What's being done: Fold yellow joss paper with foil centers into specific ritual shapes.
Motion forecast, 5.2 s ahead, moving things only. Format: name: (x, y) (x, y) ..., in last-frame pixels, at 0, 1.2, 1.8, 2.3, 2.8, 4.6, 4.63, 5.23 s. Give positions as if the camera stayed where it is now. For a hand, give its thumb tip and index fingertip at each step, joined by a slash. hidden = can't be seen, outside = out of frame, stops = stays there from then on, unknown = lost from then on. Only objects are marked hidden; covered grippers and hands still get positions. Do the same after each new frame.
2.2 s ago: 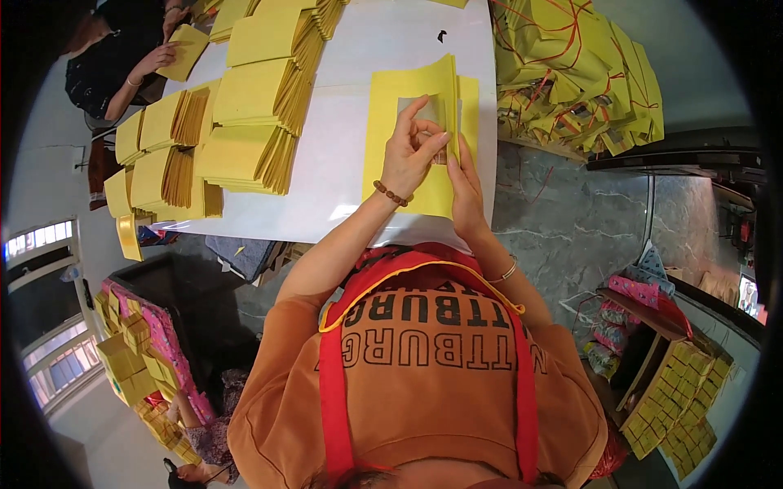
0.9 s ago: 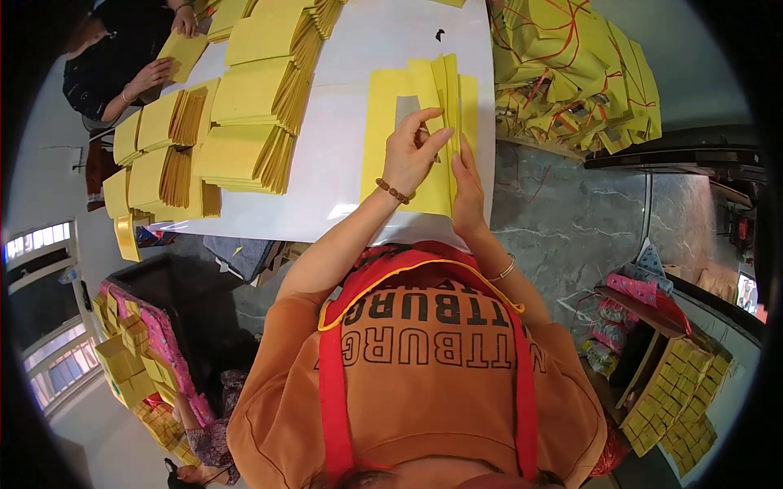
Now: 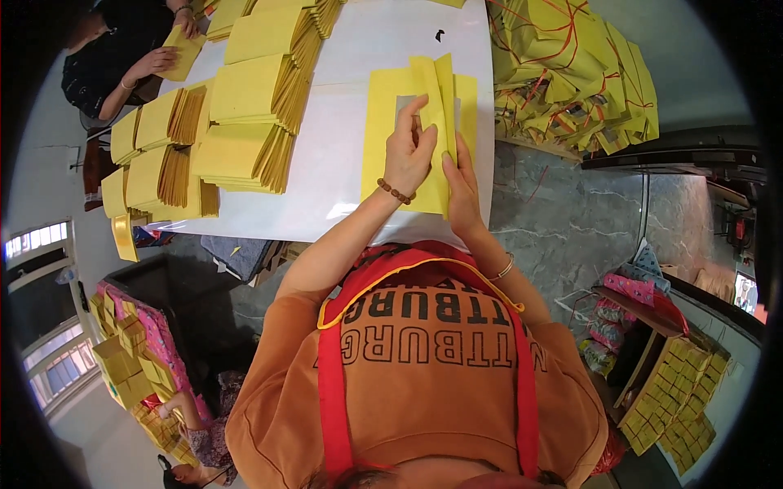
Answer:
left hand: (432, 128)/(430, 111) (445, 133)/(438, 112) (435, 129)/(435, 108) (447, 135)/(438, 112) (445, 133)/(440, 113) (437, 132)/(434, 112) (437, 132)/(434, 112) (432, 124)/(433, 109)
right hand: (445, 158)/(448, 129) (436, 168)/(447, 131) (436, 169)/(447, 131) (436, 171)/(449, 131) (436, 172)/(447, 131) (436, 172)/(447, 130) (436, 172)/(447, 130) (439, 160)/(446, 127)

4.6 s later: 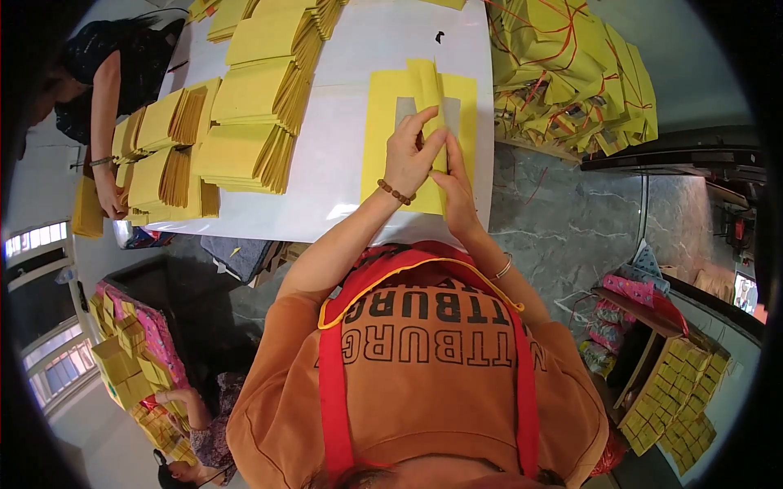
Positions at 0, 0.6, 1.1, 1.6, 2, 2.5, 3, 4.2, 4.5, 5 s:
bunch of yellow joss paper with foil center: (432, 126) (437, 127) (432, 125) (422, 139) (422, 168) (420, 175) (418, 165) (416, 151) stops
left hand: (438, 132)/(435, 113) (433, 124)/(434, 110) (429, 124)/(431, 106) (353, 152)/(347, 113) (381, 184)/(393, 163) (373, 189)/(389, 170) (376, 174)/(377, 164) (373, 139)/(362, 132) (439, 156)/(435, 121) (428, 166)/(433, 133)
right hand: (437, 172)/(447, 130) (440, 160)/(446, 128) (438, 157)/(444, 125) (470, 156)/(460, 133) (481, 198)/(487, 163) (464, 209)/(449, 191) (458, 180)/(455, 172) (457, 161)/(461, 145) (458, 162)/(462, 146) (405, 172)/(411, 127)

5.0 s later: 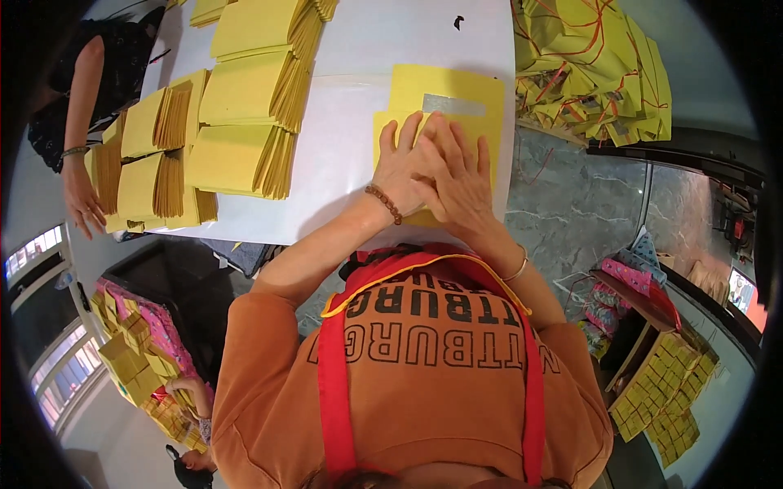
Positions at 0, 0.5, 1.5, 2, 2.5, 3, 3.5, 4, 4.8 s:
bunch of yellow joss paper with foil center: (431, 159) (428, 160) (431, 166) (445, 167) (416, 27) (412, 32) (399, 0) outside outside
left hand: (444, 172)/(451, 136) (416, 151)/(415, 115) (402, 156)/(389, 134) (406, 154)/(401, 140) (366, 48)/(362, 26) (377, 50)/(370, 33) (367, 11)/outside (407, 3)/outside (410, 11)/outside
right hand: (420, 182)/(429, 135) (419, 175)/(436, 131) (430, 164)/(443, 121) (492, 142)/(561, 125) (456, 40)/outside (439, 38)/(437, 21) (426, 21)/outside (422, 20)/outside (429, 32)/(425, 15)

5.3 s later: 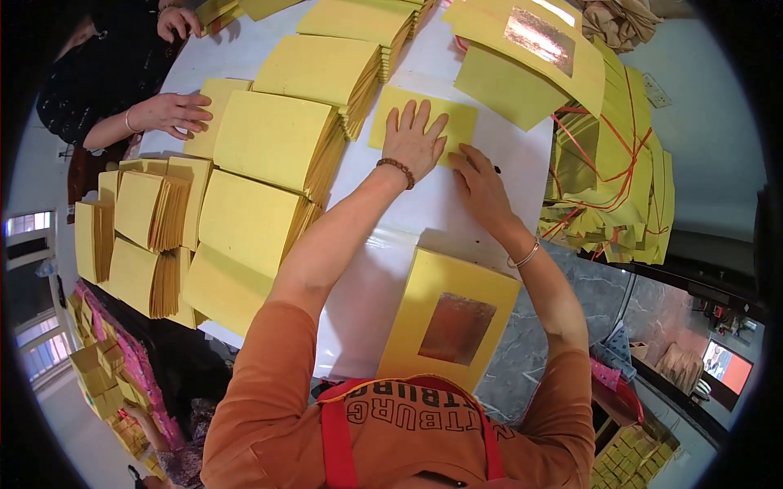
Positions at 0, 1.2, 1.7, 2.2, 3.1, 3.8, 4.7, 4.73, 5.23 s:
bunch of yellow joss paper with foil center: (453, 328) (453, 328) (453, 328) (457, 346) (458, 348) (455, 339) (462, 346) stops
left hand: (440, 138)/(443, 116) (432, 319)/(448, 315) (454, 337)/(464, 331) (470, 337)/(470, 326) (460, 325)/(458, 324) (454, 323)/(457, 317) (469, 348)/(471, 324) (468, 348)/(471, 324) (449, 336)/(467, 309)
right hand: (459, 176)/(453, 159) (519, 311)/(524, 295) (477, 354)/(487, 335) (462, 366)/(482, 348) (469, 372)/(485, 350) (470, 345)/(466, 310) (426, 373)/(463, 326) (427, 373)/(463, 327) (427, 383)/(464, 330)

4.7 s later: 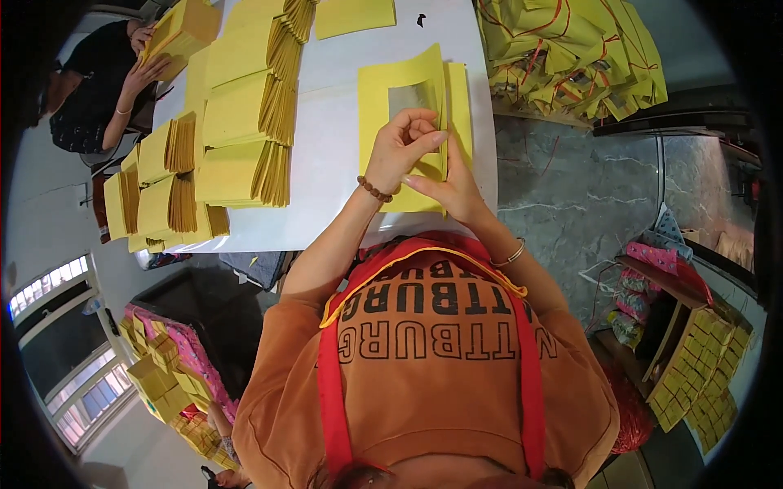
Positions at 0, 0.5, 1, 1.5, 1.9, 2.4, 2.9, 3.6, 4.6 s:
left hand: (439, 135)/(435, 118) (418, 134)/(420, 99) (439, 134)/(425, 103) (441, 133)/(432, 107) (424, 126)/(421, 101) (442, 134)/(429, 106) (443, 135)/(429, 105) (431, 131)/(430, 110) (443, 138)/(430, 112)

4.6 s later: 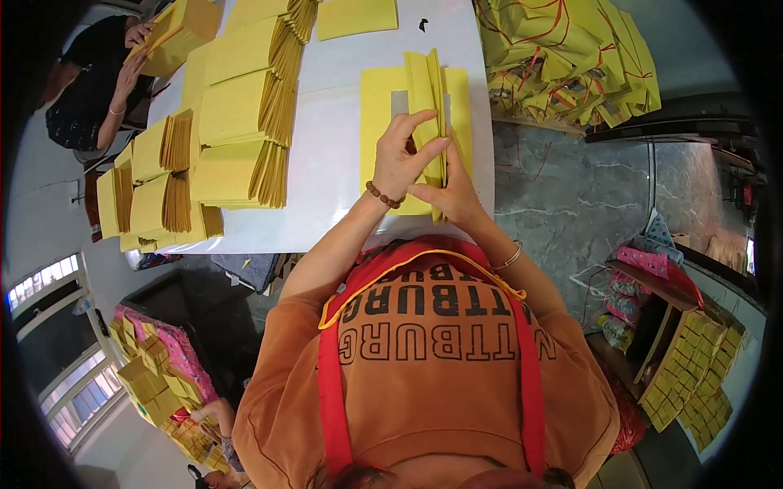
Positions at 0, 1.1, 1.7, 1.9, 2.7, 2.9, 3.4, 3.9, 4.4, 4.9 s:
left hand: (445, 142)/(432, 116) (445, 141)/(431, 114) (437, 137)/(431, 113) (446, 141)/(432, 114) (423, 132)/(424, 116) (433, 133)/(430, 118) (429, 132)/(426, 121) (422, 130)/(419, 122) (416, 120)/(405, 95) (347, 125)/(323, 97)
right hand: (410, 188)/(439, 122) (410, 188)/(440, 124) (411, 187)/(440, 125) (409, 188)/(441, 125) (441, 158)/(437, 126) (425, 163)/(439, 125) (428, 164)/(440, 121) (454, 156)/(487, 104) (444, 141)/(437, 122) (469, 140)/(462, 119)

